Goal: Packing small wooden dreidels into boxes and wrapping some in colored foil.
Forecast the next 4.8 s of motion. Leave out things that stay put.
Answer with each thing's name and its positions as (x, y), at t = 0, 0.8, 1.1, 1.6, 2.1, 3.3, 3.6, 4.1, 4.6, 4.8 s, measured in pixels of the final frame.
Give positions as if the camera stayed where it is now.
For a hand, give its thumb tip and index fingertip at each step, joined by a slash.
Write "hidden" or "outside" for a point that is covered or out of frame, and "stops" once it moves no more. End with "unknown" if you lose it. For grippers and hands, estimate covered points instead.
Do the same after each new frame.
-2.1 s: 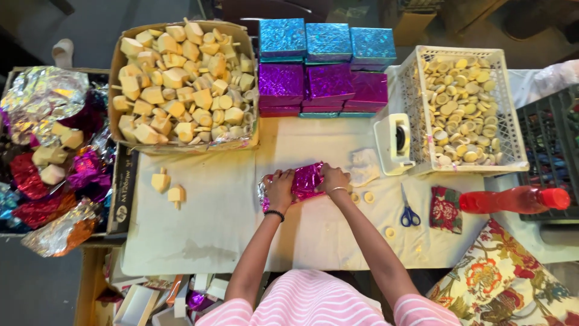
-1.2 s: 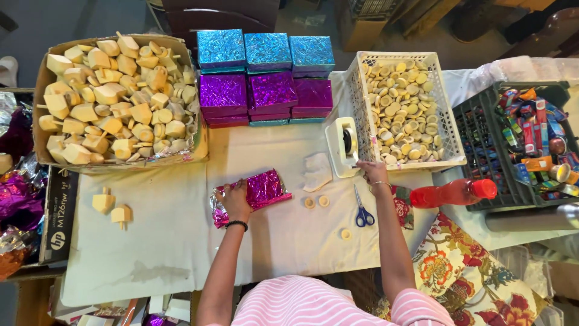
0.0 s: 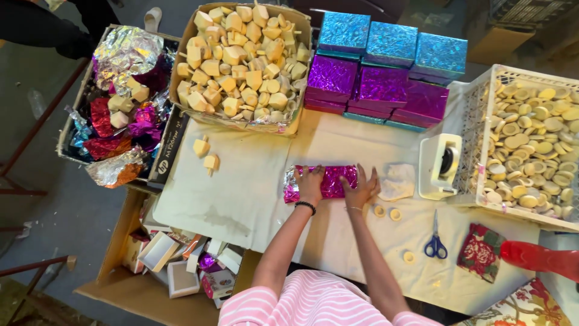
small box in magenta foil: (323, 182) (331, 193) (342, 176) (342, 175) (341, 178) (334, 184) stops
left hand: (316, 185)/(321, 167) (326, 191)/(320, 183) (330, 181)/(320, 163) (325, 184)/(327, 165) (329, 177)/(332, 166) (332, 181)/(332, 168) (307, 163)/(328, 168) (317, 174)/(328, 168) (326, 184)/(329, 170) (326, 185)/(329, 172)
right hand: (339, 176)/(359, 163) (345, 186)/(348, 185) (351, 188)/(361, 175) (352, 189)/(357, 172) (355, 185)/(354, 174) (333, 168)/(321, 153) (333, 162)/(328, 159) (331, 174)/(329, 177) (329, 178)/(323, 178) (344, 171)/(335, 159)

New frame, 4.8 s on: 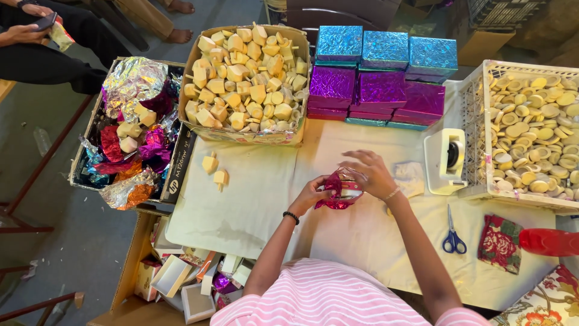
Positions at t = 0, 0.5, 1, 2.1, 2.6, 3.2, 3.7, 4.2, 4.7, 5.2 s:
left hand: (335, 192)/(336, 179) (336, 197)/(338, 180) (338, 200)/(340, 184) (341, 191)/(340, 177) (343, 186)/(342, 181) (339, 183)/(338, 179) (335, 184)/(335, 178) (324, 172)/(330, 169) (327, 182)/(330, 177) (325, 182)/(327, 177)
right hand: (351, 175)/(341, 164) (375, 199)/(374, 177) (367, 198)/(360, 194) (364, 186)/(367, 180) (355, 187)/(355, 179) (359, 183)/(360, 180) (357, 181)/(358, 175) (346, 192)/(354, 185) (320, 198)/(335, 184) (340, 190)/(346, 189)

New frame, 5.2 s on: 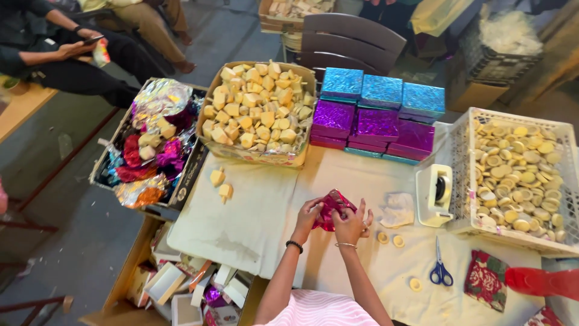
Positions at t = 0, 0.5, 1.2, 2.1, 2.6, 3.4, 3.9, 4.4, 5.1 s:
left hand: (320, 202)/(323, 198) (327, 208)/(325, 200) (329, 206)/(326, 200) (326, 210)/(325, 204) (324, 210)/(325, 203) (328, 197)/(324, 197) (328, 192)/(325, 194) (331, 195)/(328, 194) (322, 190)/(324, 189)
right hand: (333, 212)/(339, 211) (334, 213)/(341, 212) (350, 209)/(354, 205) (362, 195)/(365, 193) (350, 213)/(352, 203) (348, 200)/(348, 193) (334, 197)/(339, 197) (340, 199)/(342, 193) (347, 197)/(346, 194)

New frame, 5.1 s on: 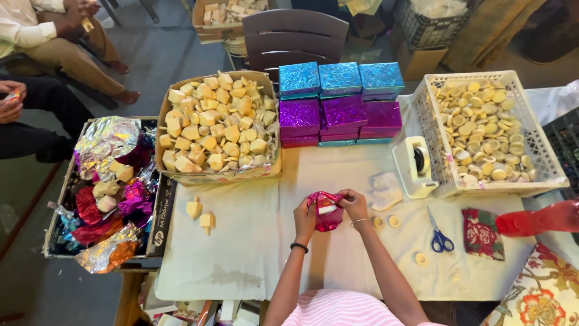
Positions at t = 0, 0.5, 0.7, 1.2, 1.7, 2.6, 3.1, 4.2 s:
small box in magenta foil: (327, 210) (325, 210) (326, 206) (331, 198) (329, 186) (325, 184) (325, 189) (328, 197)
left hand: (315, 199)/(316, 196) (311, 200)/(312, 195) (312, 195)/(312, 191) (317, 188)/(319, 182) (313, 202)/(308, 194) (311, 207)/(309, 208) (310, 216)/(306, 218) (341, 205)/(342, 196)
right hand: (338, 198)/(337, 195) (338, 193)/(337, 191) (337, 189)/(336, 187) (345, 185)/(344, 181) (350, 170)/(347, 167) (343, 210)/(345, 204) (341, 215)/(343, 210) (342, 234)/(346, 225)

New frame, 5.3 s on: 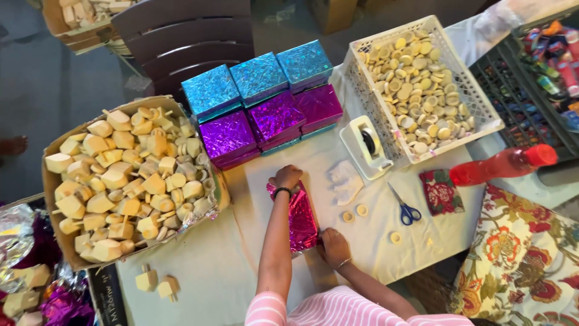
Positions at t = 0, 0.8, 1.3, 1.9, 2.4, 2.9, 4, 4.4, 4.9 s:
left hand: (303, 173)/(300, 173) (301, 190)/(298, 180) (295, 206)/(295, 185) (287, 209)/(285, 197) (286, 205)/(286, 196) (298, 213)/(270, 207) (290, 226)/(277, 210) (289, 219)/(282, 200) (286, 215)/(284, 199)
right hand: (318, 245)/(321, 236) (316, 244)/(318, 234) (317, 245)/(319, 237) (318, 244)/(320, 235) (319, 243)/(321, 234) (319, 245)/(322, 235) (319, 226)/(317, 205) (315, 212)/(311, 192) (329, 215)/(323, 187)

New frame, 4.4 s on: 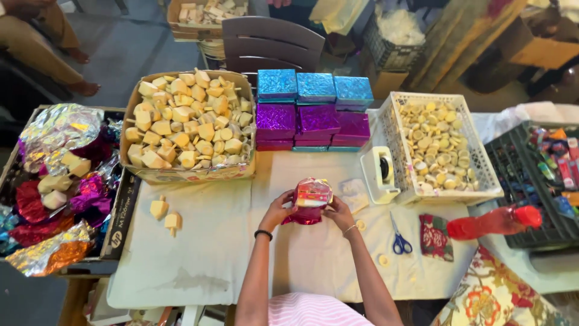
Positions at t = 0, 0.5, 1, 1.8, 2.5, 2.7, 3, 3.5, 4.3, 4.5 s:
left hand: (298, 207)/(296, 189) (296, 200)/(299, 188) (296, 197)/(299, 191) (293, 187)/(298, 189) (303, 212)/(295, 187) (302, 211)/(297, 191) (299, 211)/(294, 193) (299, 215)/(292, 195) (299, 216)/(293, 193) (295, 219)/(290, 194)
right hand: (322, 212)/(324, 194) (334, 212)/(336, 186) (324, 203)/(321, 186) (297, 202)/(309, 192) (303, 200)/(307, 194) (296, 201)/(305, 195) (294, 176)/(294, 173) (297, 190)/(296, 191) (337, 203)/(329, 189) (324, 207)/(321, 190)

